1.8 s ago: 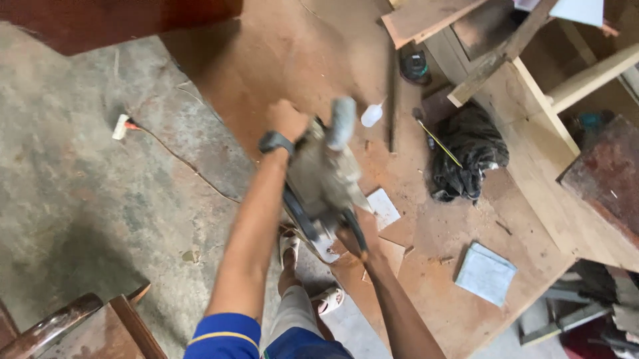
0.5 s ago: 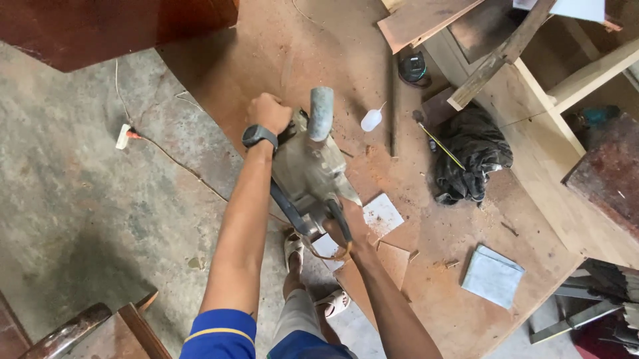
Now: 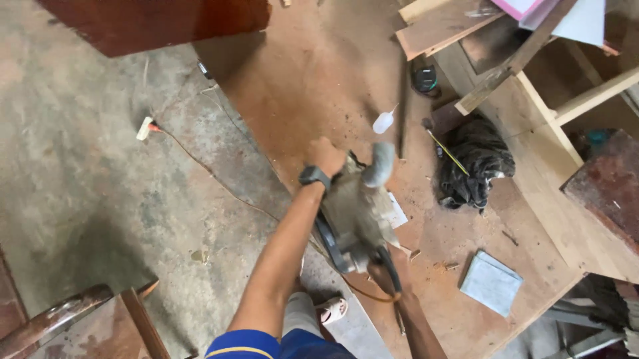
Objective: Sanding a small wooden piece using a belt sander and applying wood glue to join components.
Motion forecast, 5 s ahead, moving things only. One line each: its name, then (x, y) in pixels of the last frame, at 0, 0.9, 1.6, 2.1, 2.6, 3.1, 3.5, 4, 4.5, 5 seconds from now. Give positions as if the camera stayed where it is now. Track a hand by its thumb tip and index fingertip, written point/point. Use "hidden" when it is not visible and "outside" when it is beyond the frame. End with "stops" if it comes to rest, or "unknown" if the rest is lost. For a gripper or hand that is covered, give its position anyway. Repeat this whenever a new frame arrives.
grey belt sander: (356, 212) (330, 176) (337, 188) (334, 177) (346, 198) (323, 159) (353, 208) (322, 161) (339, 188) (447, 272)
left hand: (346, 143)/(333, 152) (302, 117)/(307, 121) (316, 122)/(316, 125) (315, 115)/(316, 119) (329, 137)/(329, 141) (301, 103)/(305, 107) (338, 146)/(337, 149) (305, 103)/(303, 100) (320, 130)/(321, 128) (423, 199)/(424, 196)
right hand: (378, 260)/(378, 263) (350, 218)/(349, 215) (356, 230)/(358, 229) (353, 222)/(351, 220) (363, 244)/(362, 241) (341, 204)/(340, 201) (371, 256)/(372, 254) (339, 205)/(338, 200) (358, 238)/(357, 232) (473, 336)/(471, 318)

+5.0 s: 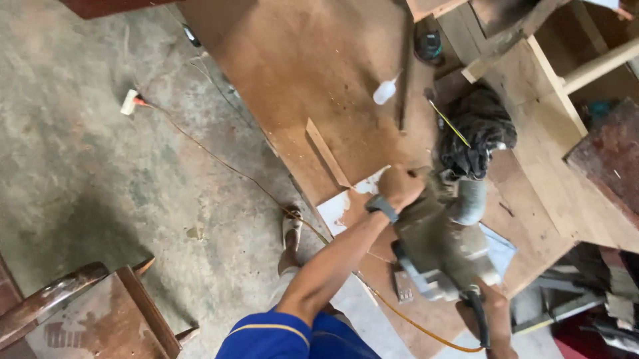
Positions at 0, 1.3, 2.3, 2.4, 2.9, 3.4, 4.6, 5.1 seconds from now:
grey belt sander: (444, 242) (460, 230) (458, 230) (458, 230) (462, 229) (456, 231) (454, 233) (449, 238)
small mitred wooden strip: (327, 155) (314, 150) (335, 145) stops
left hand: (423, 171)/(424, 168) (318, 160)/(315, 146) (323, 180)/(329, 175) (332, 190)/(339, 185) (327, 151)/(322, 159) (334, 118)/(329, 122) (333, 114)/(324, 113) (333, 113)/(324, 113)
right hand: (467, 302)/(465, 286) (463, 280)/(467, 269) (460, 276)/(466, 271) (456, 277)/(465, 271) (463, 279)/(469, 266) (438, 278)/(456, 271) (436, 279)/(455, 272) (422, 276)/(437, 281)

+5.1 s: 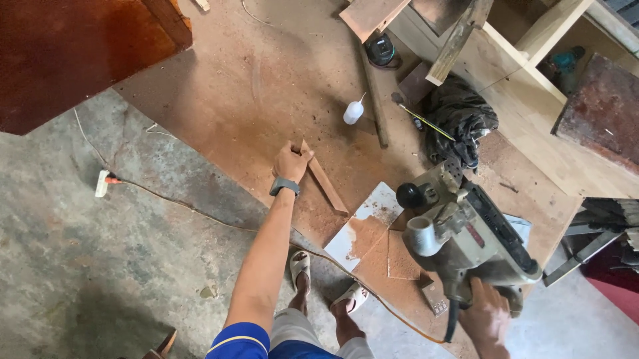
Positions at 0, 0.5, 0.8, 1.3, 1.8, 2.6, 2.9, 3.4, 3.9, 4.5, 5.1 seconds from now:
small white glue bottle: (353, 113) (353, 113) (353, 113) (353, 113) (353, 113) (353, 113) (353, 113) (353, 113) (351, 103) (346, 204) (349, 194)
left hand: (311, 151)/(302, 154) (315, 154)/(301, 155) (304, 149)/(300, 155) (309, 152)/(302, 153) (307, 152)/(301, 154) (306, 146)/(300, 151) (307, 153)/(298, 149) (310, 151)/(299, 149) (290, 146)/(298, 149) (277, 152)/(279, 153) (313, 163)/(295, 143)
right hand: (453, 289)/(470, 289) (437, 302)/(456, 290) (440, 299)/(456, 291) (438, 301)/(455, 289) (433, 329)/(467, 317) (342, 161)/(372, 145) (332, 120)/(371, 110) (332, 118)/(365, 111) (345, 110)/(360, 107) (354, 210)/(354, 204) (359, 195)/(353, 193)

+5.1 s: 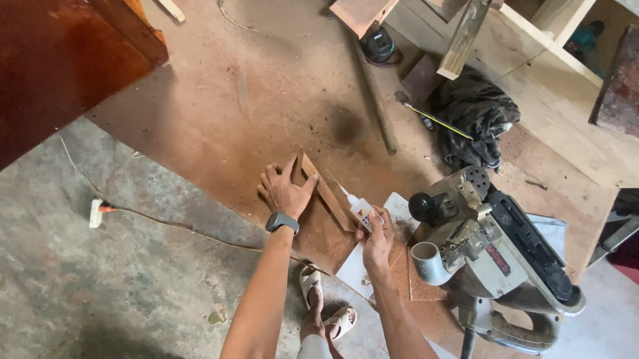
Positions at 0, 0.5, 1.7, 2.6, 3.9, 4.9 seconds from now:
small white glue bottle: (361, 210) (360, 210) (351, 208) (350, 208) (351, 206) (378, 189)
left hand: (318, 178)/(295, 158) (311, 165)/(297, 161) (298, 183)/(298, 168) (298, 184)/(299, 170) (298, 183)/(299, 171) (326, 197)/(308, 188)
right hand: (373, 211)/(366, 209) (369, 211)/(364, 207) (361, 206)/(358, 205) (360, 207)/(357, 205) (361, 204)/(360, 203) (360, 194)/(382, 184)

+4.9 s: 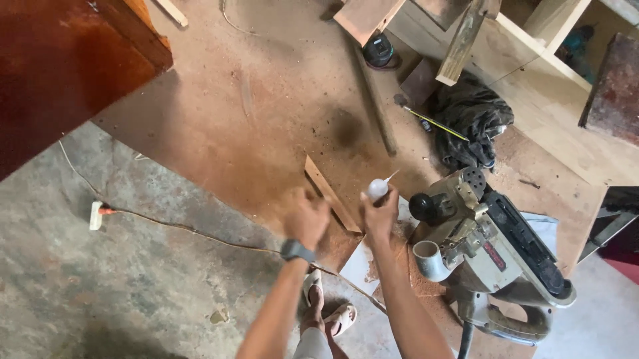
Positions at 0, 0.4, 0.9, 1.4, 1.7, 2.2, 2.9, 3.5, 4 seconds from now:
small white glue bottle: (377, 189) (377, 176) stops
small mitred wooden strip: (330, 195) (325, 192) (314, 210) (314, 212) (316, 210) (321, 214) (327, 212) stops
left hand: (328, 198)/(310, 190) (340, 207)/(319, 200) (322, 223)/(326, 211) (327, 223)/(322, 216) (331, 222)/(327, 218) (357, 228)/(345, 240) (335, 241)/(339, 239) (378, 253)/(386, 248) (359, 229)/(358, 231)
right hand: (360, 195)/(381, 185) (360, 177)/(386, 166) (380, 320)/(398, 288) outside outside (492, 338)/(498, 299) (496, 323)/(494, 299) (485, 325)/(494, 296) (489, 323)/(493, 297)

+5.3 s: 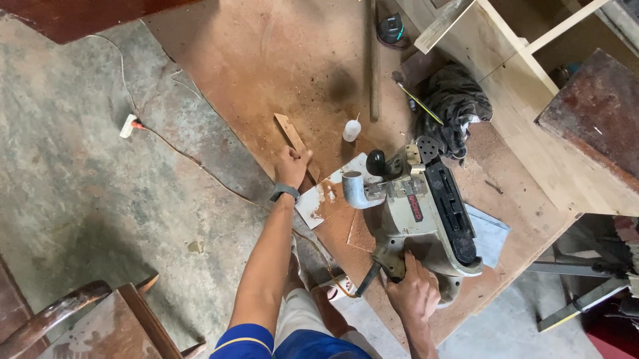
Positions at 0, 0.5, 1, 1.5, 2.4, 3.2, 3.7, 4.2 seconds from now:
small white glue bottle: (351, 131) (351, 131) (349, 132) (314, 200) stops
left hand: (310, 151)/(295, 161) (258, 133)/(257, 131) (246, 125)/(236, 114) stops
right hand: (395, 280)/(408, 252) (374, 288)/(380, 269) (332, 129)/(368, 126) (303, 201)/(327, 201) (304, 200)/(313, 208) stops

